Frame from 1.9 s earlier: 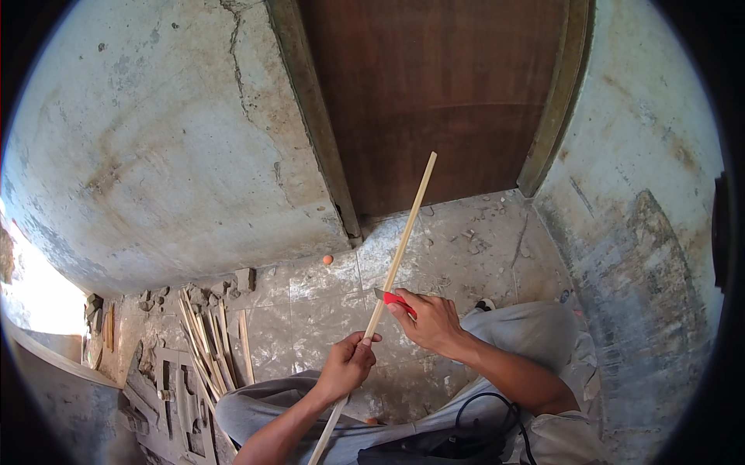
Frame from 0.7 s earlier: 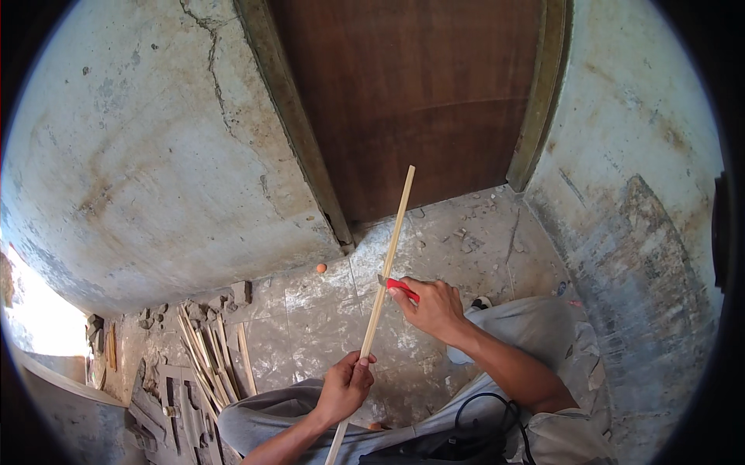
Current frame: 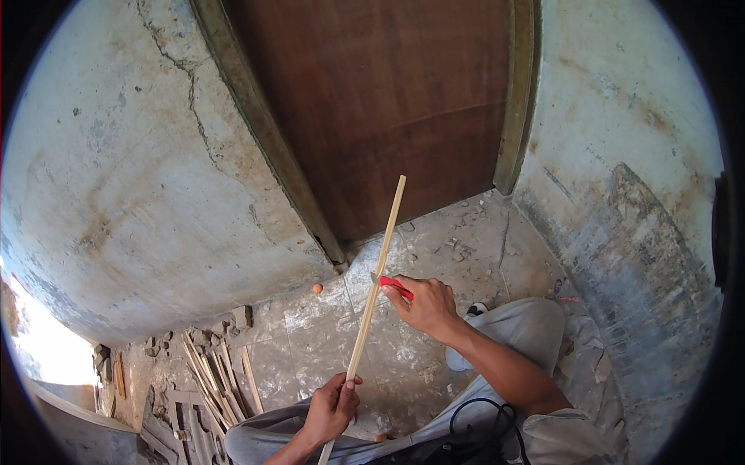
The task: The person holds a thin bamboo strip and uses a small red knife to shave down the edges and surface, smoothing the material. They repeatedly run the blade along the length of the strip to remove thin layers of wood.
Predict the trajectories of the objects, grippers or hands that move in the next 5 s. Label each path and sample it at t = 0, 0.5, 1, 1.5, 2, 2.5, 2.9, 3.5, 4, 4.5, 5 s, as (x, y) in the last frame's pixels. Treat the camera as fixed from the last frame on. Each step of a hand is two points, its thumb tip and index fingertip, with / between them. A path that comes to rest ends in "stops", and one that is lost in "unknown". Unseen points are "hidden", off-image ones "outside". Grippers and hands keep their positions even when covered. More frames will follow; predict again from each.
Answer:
long thin bamboo strip: (364, 328) (365, 346) (359, 362) (355, 369) (317, 329) (342, 323) (348, 336) (354, 320) (354, 330) stops
small red utility knife: (391, 284) (402, 272) (398, 277) (418, 265) (386, 297) (371, 327) (366, 332) (368, 329) (373, 318) (376, 311) (377, 308)
left hand: (353, 383)/(360, 386) (338, 424)/(348, 426) (329, 453)/(337, 456) outside (312, 385)/(329, 386) (341, 348)/(351, 342) (346, 352)/(356, 349) (347, 355)/(360, 349) (348, 359)/(360, 354) stops
right hand: (389, 290)/(396, 282) (399, 277)/(407, 277) (395, 281)/(402, 278) (414, 271)/(427, 273) (386, 300)/(398, 303) (369, 334)/(373, 330) (366, 340)/(369, 331) (368, 338)/(376, 327) (372, 326)/(380, 317) (376, 319)/(381, 312) (375, 315)/(383, 309)

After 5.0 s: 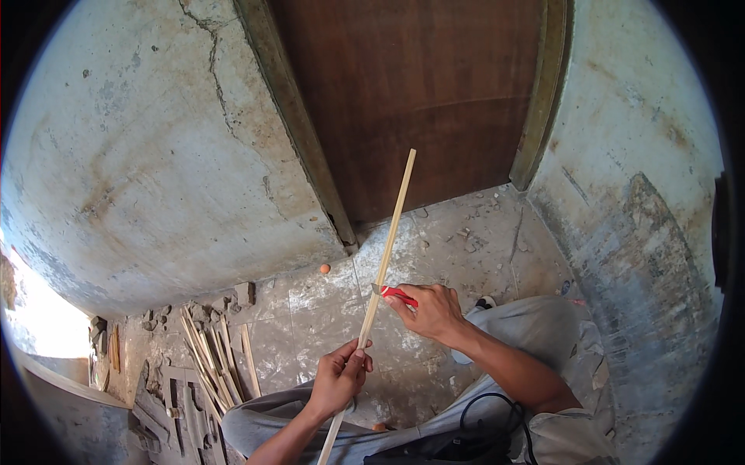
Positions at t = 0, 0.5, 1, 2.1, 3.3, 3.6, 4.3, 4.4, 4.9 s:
long thin bamboo strip: (370, 314) (381, 316) (380, 311) (380, 337) (367, 357) (369, 336) (373, 303) (375, 303) (375, 309)
small red utility knife: (393, 293) (413, 267) (415, 259) (427, 252) (438, 266) (411, 269) (395, 297) stops
left hand: (361, 351)/(372, 346) (366, 361)/(377, 355) (357, 377)/(369, 368) (331, 449)/(340, 458) (331, 450)/(340, 454) (342, 419)/(350, 431) (364, 339)/(374, 332) (365, 342)/(375, 336) (364, 351)/(375, 342)
right hand: (392, 301)/(400, 295) (407, 277)/(412, 274) (411, 265)/(416, 263) (423, 256)/(427, 259) (436, 272)/(450, 273) (411, 274)/(411, 268) (393, 305)/(396, 294) stops

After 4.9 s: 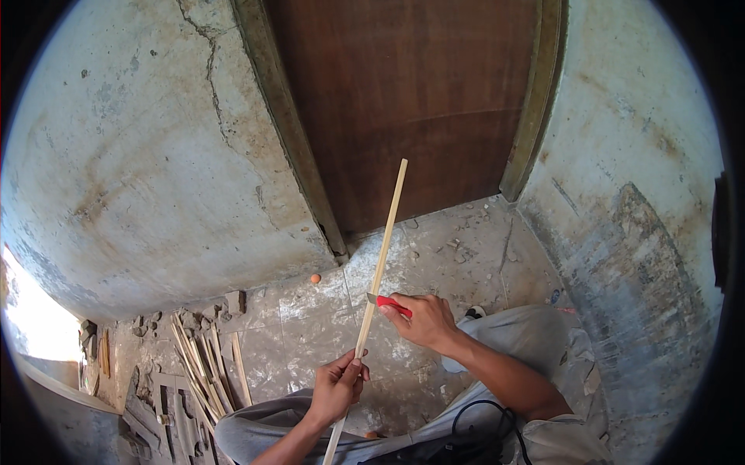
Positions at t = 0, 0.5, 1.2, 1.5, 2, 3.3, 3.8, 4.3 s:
long thin bamboo strip: (367, 319) (366, 321) (368, 318) (375, 323) (370, 323) (363, 350) (363, 350) (350, 330)
small red utility knife: (388, 302) (388, 298) (391, 292) (404, 277) (400, 272) (417, 272) (417, 281) (405, 277)
left hand: (356, 360)/(367, 352) (357, 367)/(367, 356) (356, 370)/(366, 363) (358, 376)/(369, 368) (353, 385)/(362, 376) (334, 433)/(329, 414) (328, 424)/(325, 409) (328, 395)/(326, 384)
right hand: (385, 311)/(392, 301) (386, 305)/(393, 299) (389, 299)/(396, 296) (399, 285)/(404, 282) (398, 278)/(404, 275) (415, 277)/(427, 275) (416, 290)/(429, 289) (401, 284)/(405, 280)

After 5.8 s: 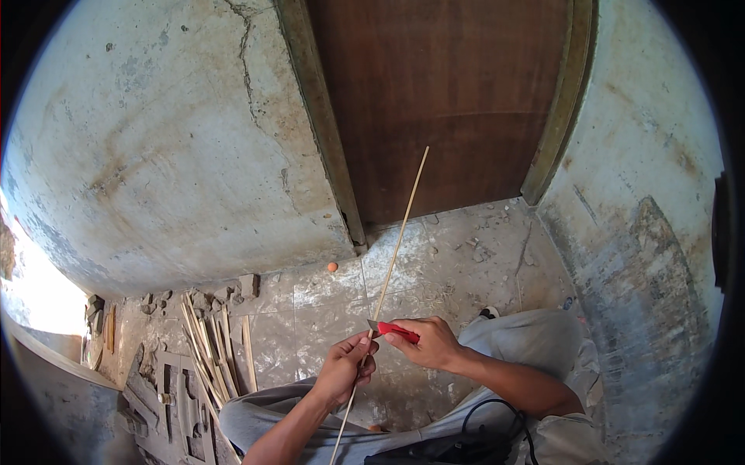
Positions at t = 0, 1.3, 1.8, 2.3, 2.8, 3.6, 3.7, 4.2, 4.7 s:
long thin bamboo strip: (378, 310) (378, 311) (398, 319) (397, 313) (390, 322) (384, 325) (384, 325) (386, 331) (382, 338)
small red utility knife: (391, 330) (388, 332) (422, 284) (427, 275) (416, 283) (407, 292) (407, 292) (413, 285) (411, 286)
left hand: (368, 339)/(381, 336) (371, 343)/(384, 349) (384, 362)/(390, 361) (374, 375)/(380, 371) (355, 406)/(363, 417) (349, 425)/(358, 430) (349, 425)/(358, 430) (347, 435)/(356, 444) (339, 450)/(348, 457)
right hand: (388, 338)/(390, 326) (387, 340)/(395, 330) (418, 291)/(424, 286) (423, 281)/(429, 277) (413, 292)/(420, 285) (407, 299)/(414, 292) (406, 300)/(413, 293) (412, 292)/(420, 287) (410, 293)/(419, 289)

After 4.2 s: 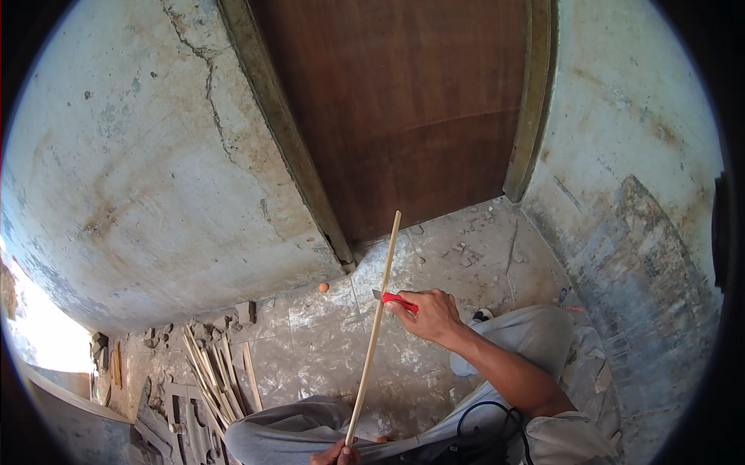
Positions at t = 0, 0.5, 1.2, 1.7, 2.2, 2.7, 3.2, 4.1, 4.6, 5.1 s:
long thin bamboo strip: (371, 345) (369, 352) (370, 364) (366, 371) (367, 382) (345, 378) (346, 306) (358, 323) (366, 329) (372, 314)
small red utility knife: (393, 299) (392, 300) (399, 296) (399, 297) (406, 291) (406, 292) (421, 266) (386, 324) stops
left hand: (343, 447)/(355, 454) (337, 461)/outside outside outside outside outside (333, 372)/(352, 370) (351, 362)/(366, 360) (355, 361)/(373, 361) (356, 362)/(377, 362)
right hand: (393, 306)/(402, 300) (392, 307)/(401, 302) (395, 301)/(402, 299) (396, 301)/(404, 300) (402, 295)/(411, 295) (404, 294)/(415, 306) (420, 269)/(408, 282) (386, 331)/(386, 315) (384, 340)/(387, 323) (385, 339)/(386, 322)

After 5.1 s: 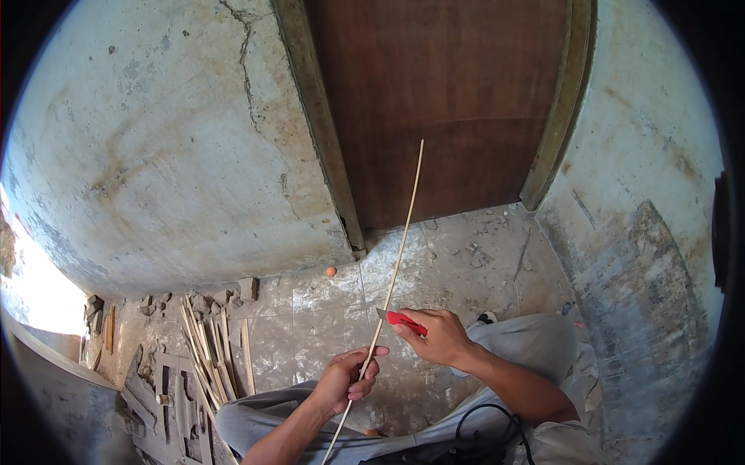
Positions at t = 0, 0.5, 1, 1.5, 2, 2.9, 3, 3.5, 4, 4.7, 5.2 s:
long thin bamboo strip: (387, 303) (384, 305) (380, 309) (371, 317) (372, 312) (375, 309) (372, 310) (369, 310) (373, 307) (383, 313) (385, 311)
small red utility knife: (399, 320) (401, 318) (393, 329) (389, 335) (387, 339) (385, 340) (382, 341) (381, 335) (387, 321) (406, 297) (411, 287)
left hand: (364, 351)/(385, 353) (368, 350)/(385, 351) (367, 350)/(379, 348) (366, 350)/(379, 345) (367, 348)/(380, 352) (367, 349)/(382, 355) (367, 351)/(381, 356) (363, 349)/(378, 354) (366, 350)/(379, 355) (372, 359)/(384, 368) (365, 377)/(377, 386)
right hand: (398, 330)/(399, 313) (400, 328)/(402, 309) (394, 338)/(396, 319) (389, 345)/(391, 327) (388, 348)/(389, 332) (387, 350)/(390, 334) (386, 350)/(390, 334) (383, 345)/(388, 328) (389, 330)/(394, 316) (405, 305)/(409, 294) (411, 296)/(416, 287)

